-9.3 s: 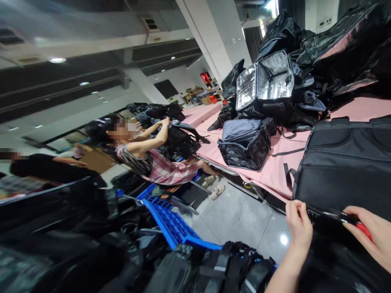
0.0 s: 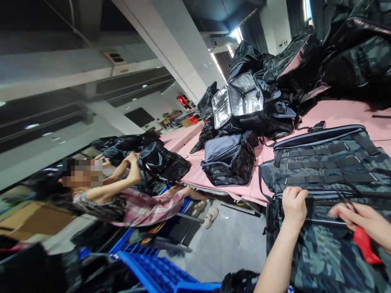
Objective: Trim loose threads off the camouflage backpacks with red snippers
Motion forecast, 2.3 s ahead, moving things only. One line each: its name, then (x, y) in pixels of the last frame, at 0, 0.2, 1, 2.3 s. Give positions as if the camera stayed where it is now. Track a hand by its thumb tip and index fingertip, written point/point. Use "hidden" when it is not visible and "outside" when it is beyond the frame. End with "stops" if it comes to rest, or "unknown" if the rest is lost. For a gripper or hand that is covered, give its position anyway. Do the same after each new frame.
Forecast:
red-handled snippers: hidden (336, 218) (329, 217) (334, 207)
large camouflage backpack: (330, 203) (331, 204) (334, 208) (338, 208)
left hand: (303, 192)/(308, 194) (303, 193)/(307, 196) (314, 193)/(313, 190) (303, 188)/(307, 191)

